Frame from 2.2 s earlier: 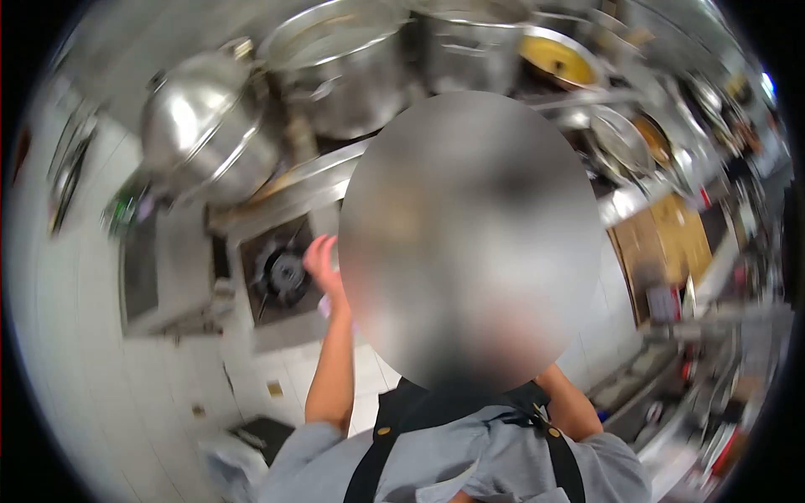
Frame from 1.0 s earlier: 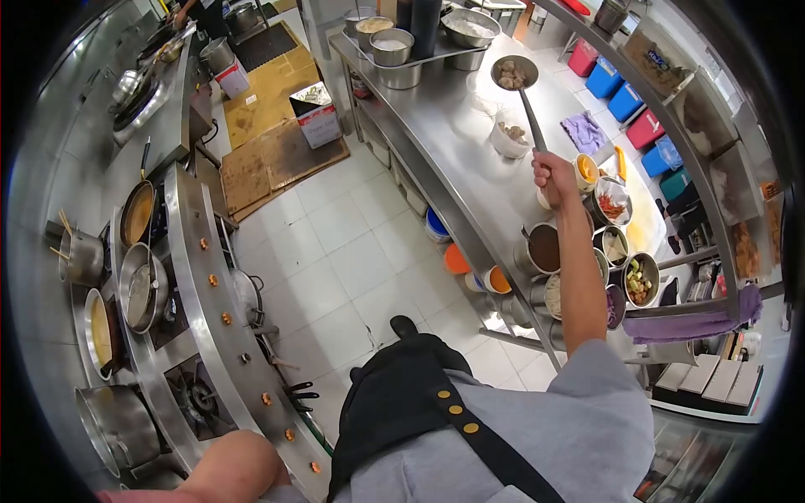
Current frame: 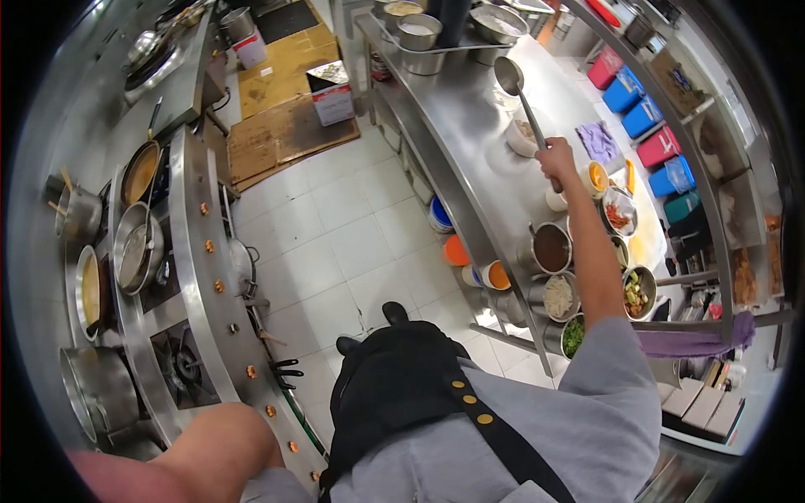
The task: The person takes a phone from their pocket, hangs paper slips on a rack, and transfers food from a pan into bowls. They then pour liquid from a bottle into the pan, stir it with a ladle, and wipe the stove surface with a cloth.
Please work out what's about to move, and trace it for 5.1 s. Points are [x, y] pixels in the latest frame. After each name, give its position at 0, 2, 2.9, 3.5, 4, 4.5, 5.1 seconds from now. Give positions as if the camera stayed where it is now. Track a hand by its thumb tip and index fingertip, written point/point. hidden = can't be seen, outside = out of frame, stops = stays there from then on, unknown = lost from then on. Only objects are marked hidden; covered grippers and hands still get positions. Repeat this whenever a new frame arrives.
long-handled metal ladle: [528, 114] hidden [235, 483] [237, 482] [245, 475] stops

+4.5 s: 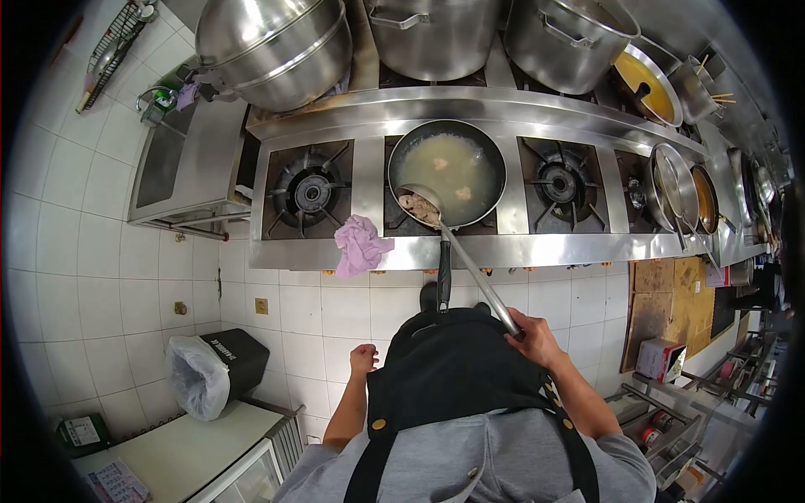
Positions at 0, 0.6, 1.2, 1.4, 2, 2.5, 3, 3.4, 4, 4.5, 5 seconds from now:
long-handled metal ladle: [460, 253] [466, 251] [458, 228] [509, 240] outside outside [650, 366] [505, 232] [454, 222] [446, 239] [452, 251]
left hand: [372, 342]/[374, 343] [366, 324]/[369, 324] [380, 187]/[373, 172] [386, 168]/[382, 157] [557, 340]/[552, 338] [500, 342]/[494, 335] [468, 344]/[468, 337] [381, 343]/[378, 339] [380, 318]/[382, 317] [367, 327]/[370, 327] [365, 322]/[367, 319]
right hand: [507, 335]/[506, 304] [512, 331]/[510, 305] [493, 309]/[484, 290] [524, 341]/[518, 317] outside outside [601, 449]/[610, 430] [519, 313]/[527, 287] [460, 275]/[464, 275] [469, 310]/[467, 297] [479, 337]/[486, 311]

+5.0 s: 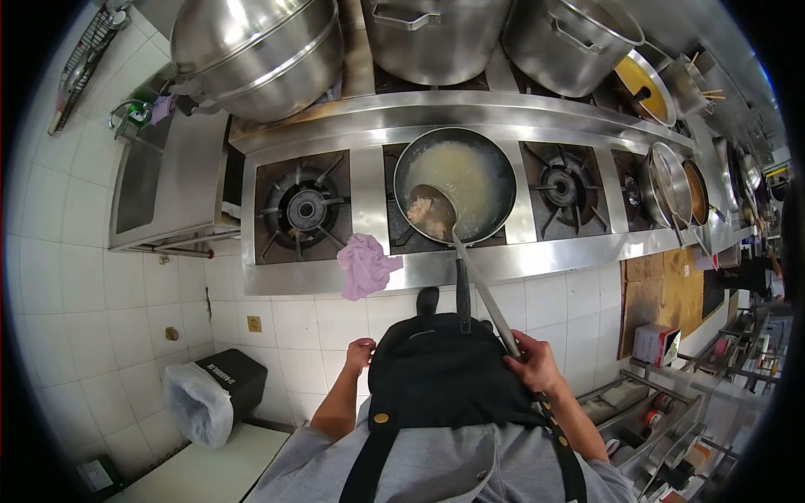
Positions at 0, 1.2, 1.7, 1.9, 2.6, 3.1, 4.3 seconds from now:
long-handled metal ladle: [472, 270] [470, 276] [553, 305] [597, 320] outside outside [645, 491]
squeeze bottle of dark sauce: [676, 478] [676, 478] [676, 478] [676, 478] [676, 478] [676, 478] [720, 455]
left hand: [374, 341]/[375, 338] [376, 337]/[377, 335] [385, 336]/[387, 332] [417, 306]/[420, 286] [514, 364]/[516, 343] [641, 397]/[646, 391] unknown
right hand: [506, 355]/[510, 329] [513, 364]/[517, 335] [518, 345]/[512, 331] [566, 406]/[566, 385] outside outside [630, 494]/[629, 492]

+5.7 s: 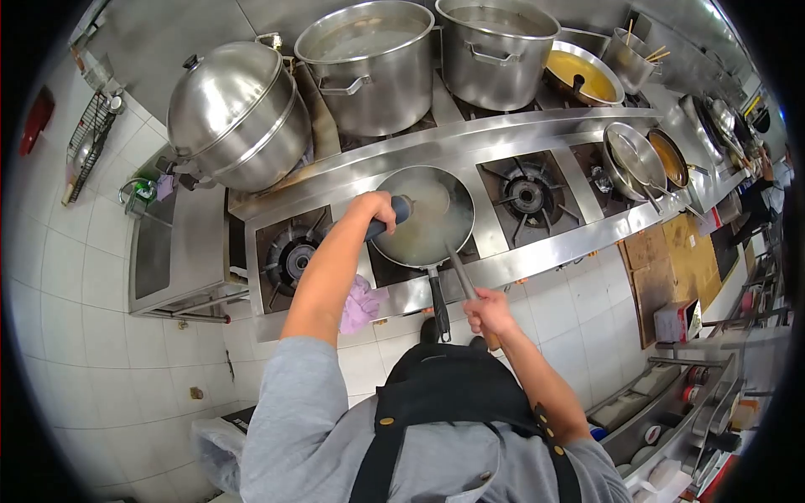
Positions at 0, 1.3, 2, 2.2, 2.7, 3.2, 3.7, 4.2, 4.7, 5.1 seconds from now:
long-handled metal ladle: [458, 267] [470, 265] [470, 274] [482, 271] [468, 252] [468, 257] [469, 262] [473, 263] [462, 262] [468, 263]
squeeze bottle of dark sauce: [384, 216] [378, 217] [389, 227] [368, 236] [373, 204] [379, 211] [385, 223] [364, 255] [379, 244] [372, 248]
left hand: [388, 230]/[379, 212] [386, 230]/[382, 208] [394, 244]/[393, 220] [377, 254]/[379, 236] [380, 218]/[375, 196] [384, 225]/[378, 204] [395, 234]/[389, 208] [382, 253]/[371, 226] [390, 252]/[381, 225] [390, 245]/[377, 213]
right hand: [467, 301]/[467, 298] [481, 315]/[481, 307] [485, 315]/[486, 312] [492, 324]/[490, 316] [480, 302]/[485, 291] [480, 312]/[479, 304] [484, 310]/[483, 300] [494, 326]/[494, 307] [482, 310]/[480, 301] [483, 320]/[480, 307]

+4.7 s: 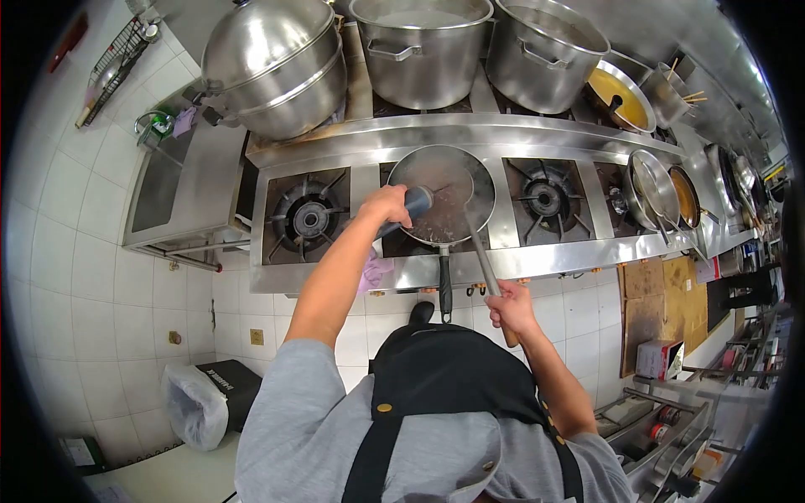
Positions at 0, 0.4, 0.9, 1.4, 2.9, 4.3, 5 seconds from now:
long-handled metal ladle: [478, 245] [486, 246] [494, 243] [477, 256] [476, 251] [469, 245] [486, 246]
squeeze bottle of dark sauce: [398, 211] [391, 214] [378, 218] [394, 213] [381, 217] [333, 227] [380, 227]
left hand: [407, 222]/[402, 194] [410, 214]/[401, 181] [395, 222]/[388, 184] [402, 222]/[395, 187] [390, 226]/[388, 193] [350, 231]/[334, 199] [383, 240]/[383, 202]
right hand: [489, 296]/[488, 287] [491, 305]/[490, 292] [502, 297]/[509, 273] [484, 303]/[482, 293] [485, 307]/[483, 288] [475, 306]/[474, 288] [497, 304]/[504, 284]

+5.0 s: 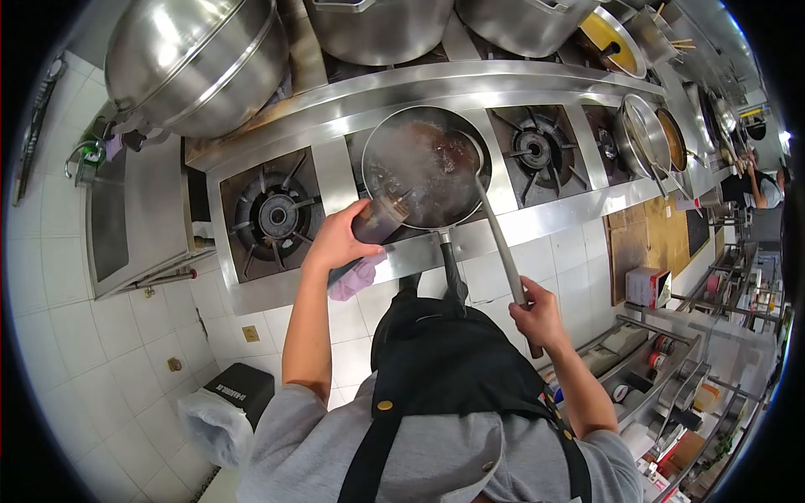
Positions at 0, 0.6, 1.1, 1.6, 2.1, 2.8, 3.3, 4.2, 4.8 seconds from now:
long-handled metal ladle: [494, 229] [500, 244] [469, 198] [458, 203] [455, 217] [455, 217] [459, 205] [473, 227] [461, 226]
squeeze bottle of dark sauce: [370, 231] [389, 204] [309, 237] [401, 385] [408, 420] outside [325, 441] [137, 220] [140, 218]
purple cleaning cloth: [356, 277] [356, 277] [356, 277] [356, 277] [356, 277] [356, 277] [356, 277] [356, 277] [328, 158]
left hand: [377, 247]/[366, 197] [406, 212]/[388, 163] [327, 244]/[304, 190] [411, 394]/[370, 323] [415, 449]/[359, 371] outside/[324, 472] [347, 431]/[289, 414] [148, 205]/[126, 217] [319, 161]/[323, 143]
right hand: [518, 299]/[520, 273] [512, 327]/[517, 299] [509, 279]/[510, 248] [512, 260]/[519, 243] [433, 253]/[421, 254] [548, 279]/[532, 267] [485, 279]/[484, 258] [466, 307]/[474, 280] [459, 304]/[465, 279]

